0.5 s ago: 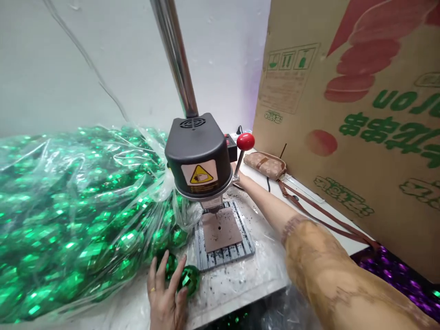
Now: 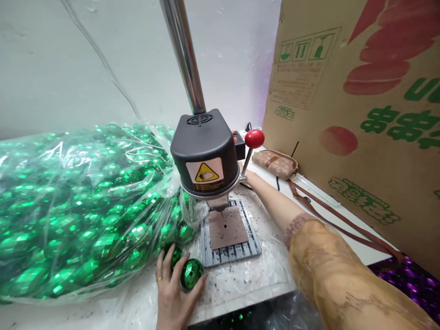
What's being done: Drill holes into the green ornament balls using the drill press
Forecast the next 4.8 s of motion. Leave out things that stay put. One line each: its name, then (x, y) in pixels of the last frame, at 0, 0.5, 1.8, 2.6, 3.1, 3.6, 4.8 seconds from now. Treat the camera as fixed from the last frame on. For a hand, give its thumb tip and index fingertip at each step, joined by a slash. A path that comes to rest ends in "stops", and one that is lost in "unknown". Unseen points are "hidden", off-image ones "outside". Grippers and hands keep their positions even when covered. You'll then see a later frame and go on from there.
green faceted ornament ball: hidden hidden hidden hidden hidden (246, 171) (182, 261)
green faceted ornament ball: (192, 273) (184, 278) (193, 275) (187, 272) (189, 271) (188, 269) (170, 295)
left hand: (197, 269)/(189, 255) (190, 271)/(185, 255) (193, 272)/(189, 252) (189, 270)/(183, 252) (190, 269)/(184, 252) (190, 271)/(183, 254) (194, 297)/(161, 284)

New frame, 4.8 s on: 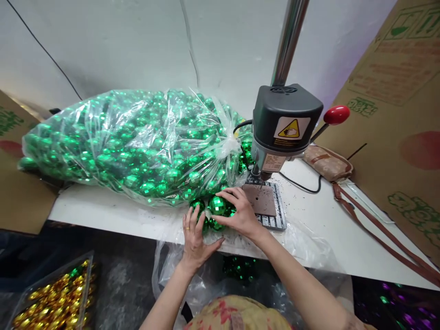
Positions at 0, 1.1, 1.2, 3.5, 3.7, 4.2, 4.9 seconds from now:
green faceted ornament ball: hidden hidden hidden (322, 199) (312, 216) (273, 231) (264, 237)
green faceted ornament ball: (219, 205) (221, 223) (225, 223) stops
green faceted ornament ball: (207, 223) (208, 224) (207, 226) (203, 241) (190, 234) (185, 226) (184, 224)
left hand: (221, 233)/(204, 212) (209, 227)/(193, 210) (213, 229)/(197, 211) (214, 242)/(199, 226) (206, 231)/(186, 219) (202, 220)/(195, 212) (217, 150)/(219, 133)
right hand: (214, 214)/(217, 195) (212, 223)/(215, 205) (224, 222)/(225, 207) (322, 197)/(323, 188) (306, 217)/(318, 203) (267, 236)/(275, 219) (260, 241)/(265, 225)

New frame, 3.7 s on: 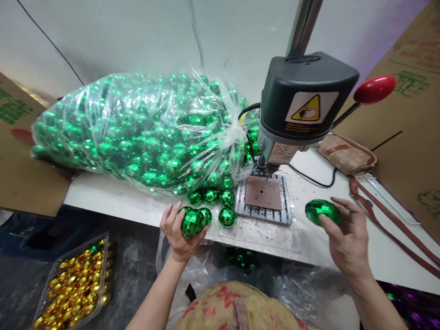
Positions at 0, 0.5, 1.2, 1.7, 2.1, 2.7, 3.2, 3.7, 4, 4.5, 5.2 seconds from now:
drill press feed lever with red knob: (368, 94) (368, 94) (368, 94) (368, 94) (368, 94) (371, 91) (362, 95) (358, 106) (377, 120) (344, 148) (335, 156)
green faceted ornament ball: (322, 213) (277, 226) (267, 231) (269, 217) (257, 202) (255, 191) (257, 185) (263, 185) stops
green faceted ornament ball: (192, 223) (187, 216) stops
left hand: (207, 222)/(186, 210) (202, 211)/(193, 203) (221, 138)/(223, 119) (238, 176)/(243, 167) (258, 197)/(256, 188) (264, 194)/(251, 180) (263, 189)/(253, 175) (269, 190)/(261, 176) stops
right hand: (316, 213)/(330, 198) (270, 231)/(280, 214) (262, 235)/(269, 219) (262, 223)/(278, 207) (293, 202)/(302, 186) (405, 70)/(414, 53) (388, 28)/(358, 36) (380, 1)/(369, 81) (394, 44)/(375, 126) (367, 132)/(359, 178) (350, 161)/(341, 191)

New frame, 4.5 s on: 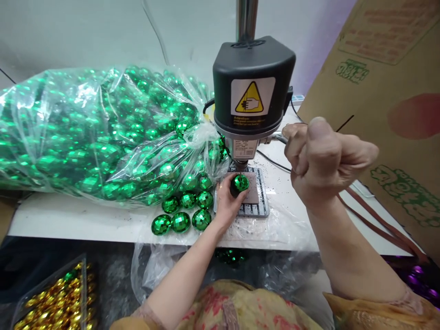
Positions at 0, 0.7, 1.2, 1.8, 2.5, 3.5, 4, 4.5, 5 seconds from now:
drill press feed lever with red knob: (289, 144) (286, 151) (288, 148) (292, 142) (294, 139) (306, 118) (301, 117) (297, 116) (297, 146)
green faceted ornament ball: (240, 184) (240, 184) (240, 183) (244, 263) hidden hidden hidden hidden hidden
green faceted ornament ball: (201, 219) (201, 219) (201, 219) (201, 219) (212, 225) (235, 181) (240, 181) stops
left hand: (246, 188)/(239, 175) (246, 189)/(238, 174) (246, 189)/(238, 174) (246, 279)/(252, 268) (217, 227)/(216, 218) (236, 183)/(226, 173) (244, 188)/(236, 174) (246, 190)/(238, 174) (247, 190)/(238, 175)
right hand: (308, 125)/(312, 171) (298, 157)/(299, 185) unknown

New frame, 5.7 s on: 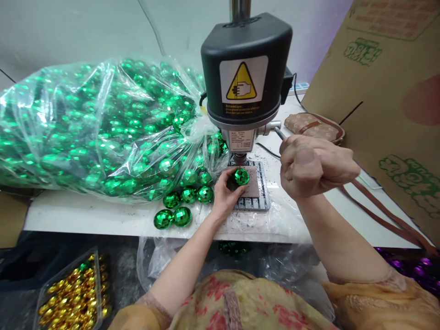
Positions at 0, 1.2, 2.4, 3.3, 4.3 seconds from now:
drill press feed lever with red knob: (287, 141) (293, 125) (305, 119) (303, 120) (287, 141)
green faceted ornament ball: (206, 194) (206, 194) (233, 173) (240, 175) (240, 176)
left hand: (247, 184)/(238, 169) (217, 222)/(215, 209) (237, 177)/(226, 163) (246, 182)/(237, 168) (246, 183)/(238, 169)
right hand: (296, 148)/(297, 175) (324, 71)/(301, 135) (335, 64)/(307, 136) (326, 57)/(309, 136) (296, 151)/(302, 175)

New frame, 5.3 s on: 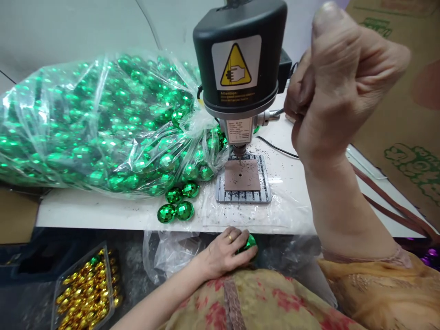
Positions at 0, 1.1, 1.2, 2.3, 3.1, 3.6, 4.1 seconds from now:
drill press feed lever with red knob: (292, 107) (299, 100) (301, 99) (303, 93) (287, 125) (284, 130) (295, 98)
green faceted ornament ball: (185, 211) (232, 169) (234, 167) (245, 166) (242, 167) (241, 168) (236, 178)
left hand: (254, 262)/(255, 248) (232, 173)/(224, 161) (234, 173)/(225, 160) (247, 176)/(237, 162) (248, 177)/(236, 164) (247, 178)/(236, 164) (244, 188)/(232, 175)

